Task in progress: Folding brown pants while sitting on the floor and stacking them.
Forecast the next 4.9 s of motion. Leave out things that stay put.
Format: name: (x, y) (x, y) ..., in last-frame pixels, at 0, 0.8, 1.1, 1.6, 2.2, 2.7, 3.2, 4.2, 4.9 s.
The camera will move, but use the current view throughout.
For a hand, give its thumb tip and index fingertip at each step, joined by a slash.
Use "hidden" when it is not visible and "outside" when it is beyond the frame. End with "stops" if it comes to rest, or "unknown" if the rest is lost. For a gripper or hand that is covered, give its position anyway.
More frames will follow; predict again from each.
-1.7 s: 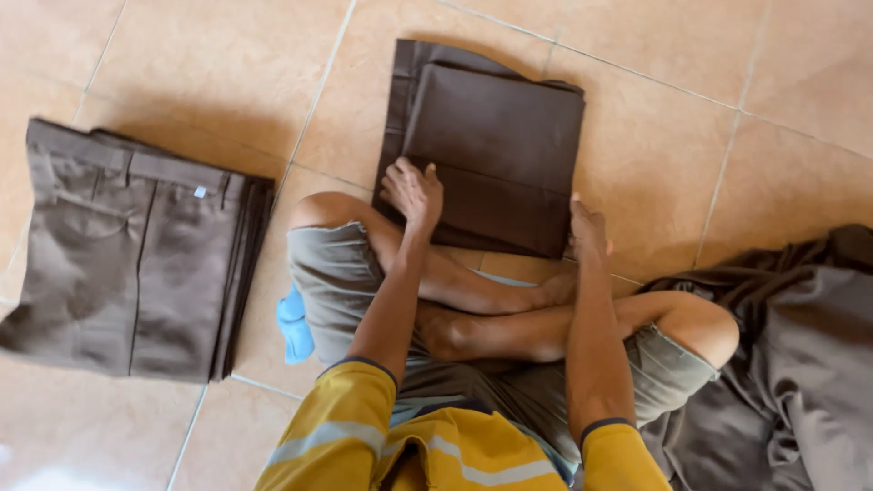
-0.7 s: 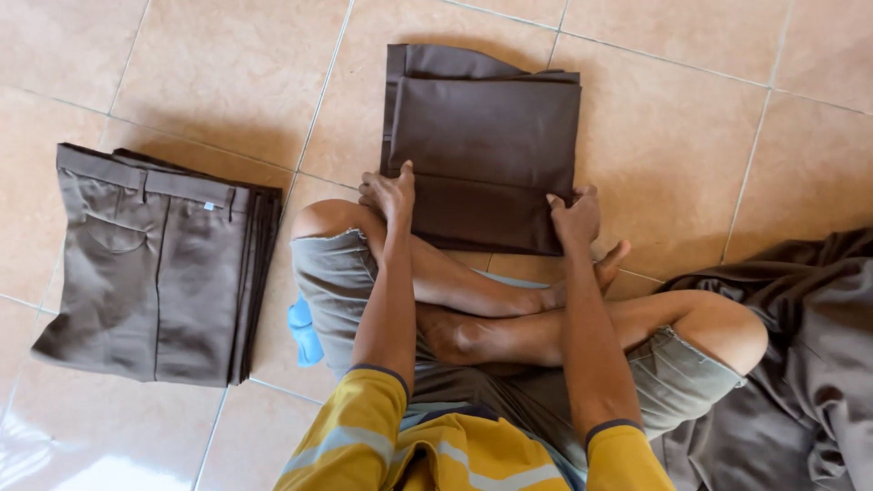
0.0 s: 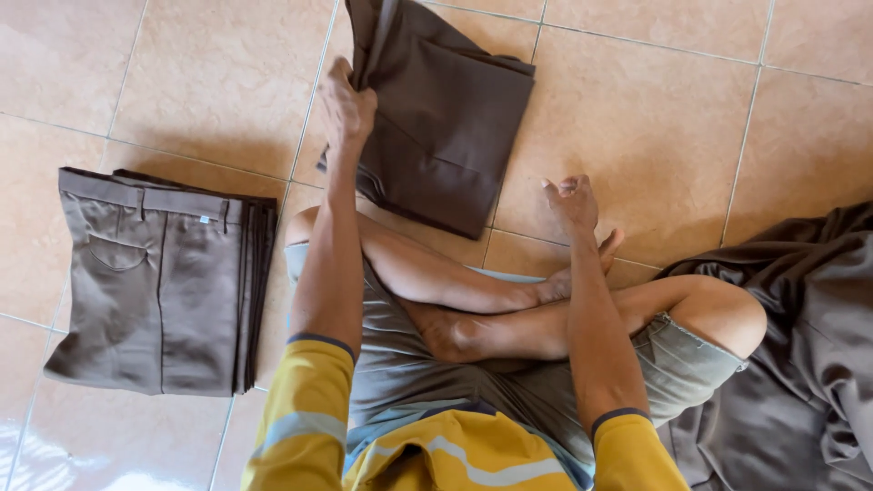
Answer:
brown pants: (436, 125) (505, 121) (533, 124) (543, 128) (530, 127) (531, 118) stops
left hand: (355, 99)/(351, 86) (538, 224)/(535, 193) (467, 165)/(457, 155) (450, 198)/(440, 195) (432, 162)/(424, 164) (433, 159)/(427, 157) (450, 155)/(442, 143) (438, 147)/(429, 146) (436, 151)/(424, 145)
right hand: (547, 183)/(565, 185) (560, 168)/(559, 191) (595, 180)/(603, 191) (584, 180)/(625, 166) (516, 211)/(547, 184) (540, 227)/(543, 193) (512, 206)/(547, 189) (507, 223)/(550, 188) (552, 244)/(556, 229)

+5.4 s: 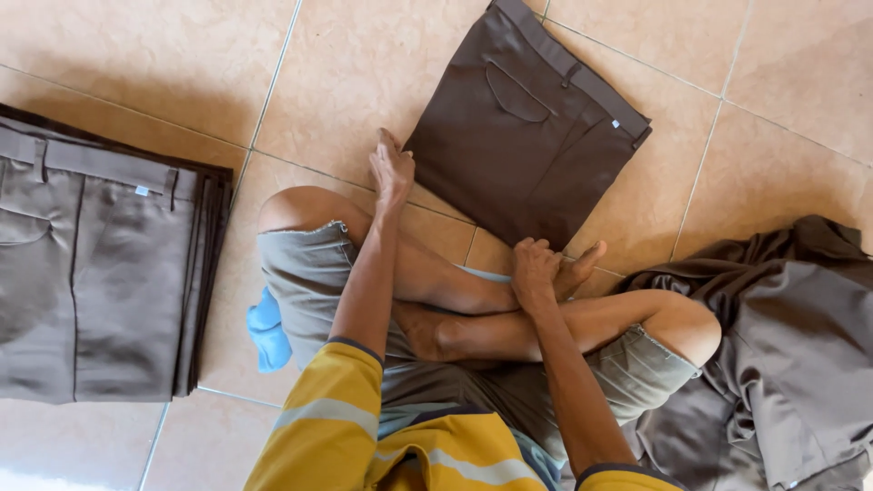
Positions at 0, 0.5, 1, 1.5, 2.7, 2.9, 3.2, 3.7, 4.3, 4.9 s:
brown pants: (525, 130) (514, 141) (509, 148) (502, 152) (511, 150) (516, 156) (509, 157) (508, 167) (505, 165) (390, 175)
left hand: (409, 154)/(399, 147) (392, 141)/(375, 127) (483, 201)/(456, 155) (445, 177)/(447, 123) (470, 190)/(444, 140) (464, 191)/(444, 142) (412, 159)/(393, 149) (421, 160)/(392, 150) (418, 163)/(401, 142) (274, 195)/(256, 189)
right hand: (535, 251)/(532, 255) (495, 263)/(491, 265) (549, 202)/(560, 197) (549, 224)/(586, 224) (525, 190)/(554, 164) (536, 193)/(563, 172) (560, 196)/(587, 197) (566, 197)/(583, 207) (576, 187)/(583, 190) (497, 130)/(503, 129)

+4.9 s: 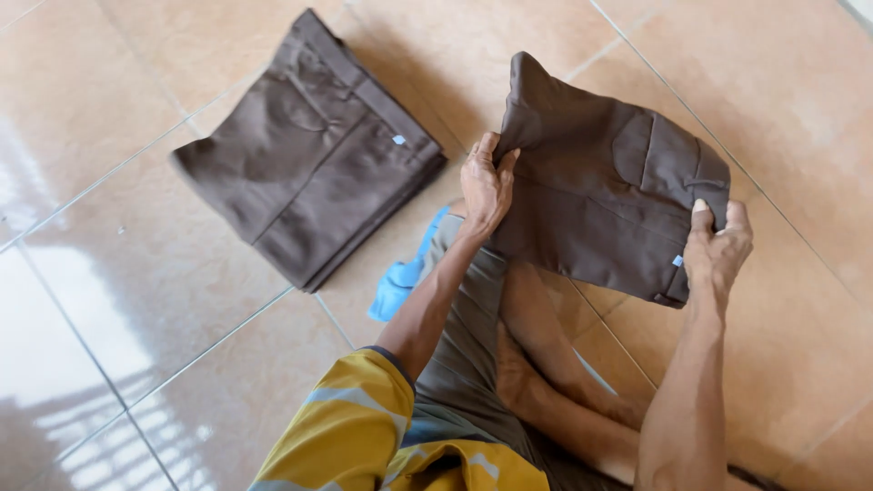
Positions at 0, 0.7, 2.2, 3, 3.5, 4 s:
brown pants: (607, 188) (234, 110) (228, 96) (355, 143) stops
left hand: (512, 155)/(504, 145) (201, 178)/(188, 185) (221, 179)/(193, 162) (402, 170)/(388, 145) (638, 255)/(658, 213) outside
right hand: (705, 211)/(711, 214) (361, 67)/(369, 60) (350, 89)/(338, 73) (515, 161)/(532, 149) (713, 370)/(746, 372) outside

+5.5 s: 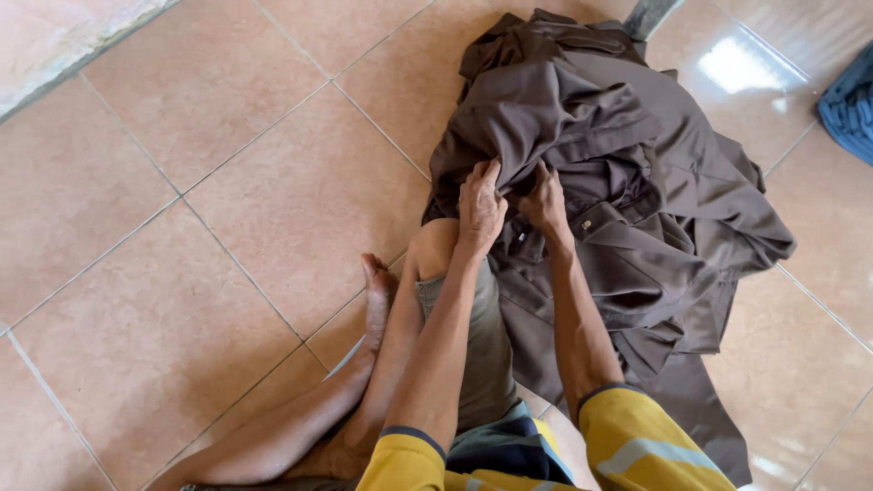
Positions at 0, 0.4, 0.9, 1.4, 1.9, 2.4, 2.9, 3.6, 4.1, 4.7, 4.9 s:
brown pants: (573, 143) (479, 143) (267, 257) (248, 285) (201, 353) (206, 314) (227, 307) (218, 310) (213, 317) (212, 318) (227, 311)
left hand: (490, 192)/(501, 161) (392, 207)/(377, 182) (203, 366)/(171, 365) (247, 347)/(207, 381) (168, 409)/(163, 409) (130, 419)/(79, 450) (259, 379)/(259, 382) (241, 371)/(232, 356) (181, 405)/(167, 395) (184, 388)/(174, 384) (95, 458)/(104, 450)
right hand: (507, 199)/(535, 158) (426, 202)/(422, 185) (253, 338)/(228, 308) (277, 244)/(317, 191) (195, 419)/(194, 392) (280, 307)/(299, 268) (242, 361)/(258, 355) (256, 382)/(271, 377) (258, 369)/(239, 351) (242, 353)/(213, 342) (288, 319)/(278, 299)

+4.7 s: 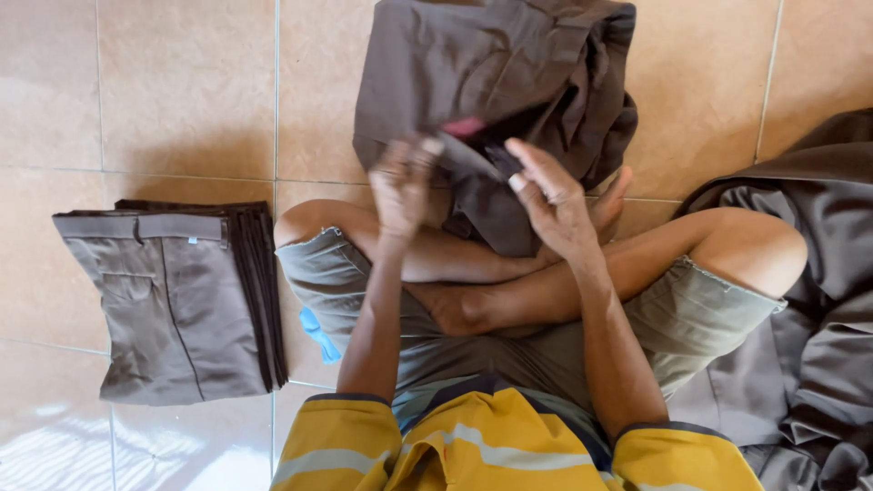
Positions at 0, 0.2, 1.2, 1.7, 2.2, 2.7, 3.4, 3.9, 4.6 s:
brown pants: (494, 109) (489, 108) (491, 111) (492, 122) (457, 110) (470, 107) (475, 113) (438, 108) (449, 83)
left hand: (432, 151)/(425, 138) (314, 131)/(320, 128) (549, 136)/(551, 114) (451, 116)/(454, 111) (481, 125)/(479, 111) (473, 130)/(475, 129) (519, 149)/(516, 125) (258, 124)/(257, 128) (268, 137)/(262, 141)
right hand: (515, 178)/(510, 145) (551, 177)/(560, 151) (575, 167)/(565, 188) (528, 192)/(538, 189) (540, 117)/(547, 121) (522, 168)/(511, 126) (522, 136)/(529, 111) (500, 211)/(490, 164) (545, 173)/(534, 159)

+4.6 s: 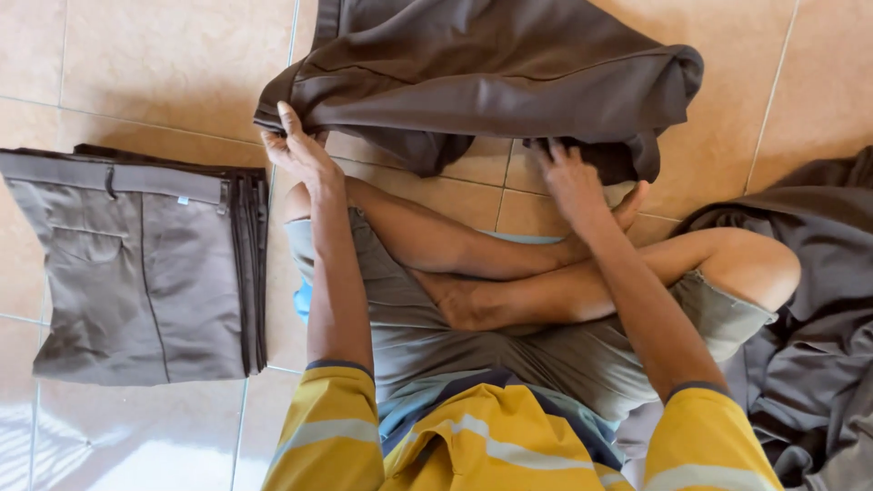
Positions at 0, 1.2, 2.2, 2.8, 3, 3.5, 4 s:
brown pants: (477, 79) (524, 90) (526, 92) (555, 92) (571, 88) (494, 118) (457, 110)
left hand: (277, 108)/(266, 110) (273, 110)/(256, 113) (275, 124)/(267, 126) (557, 150)/(567, 105) (526, 123)/(548, 102) (350, 114)/(370, 75) (302, 109)/(313, 67)
right hand: (558, 180)/(549, 165) (575, 133)/(585, 110) (616, 132)/(614, 130) (588, 126)/(587, 124) (582, 132)/(582, 134) (587, 154)/(593, 150) (598, 155)/(607, 148)

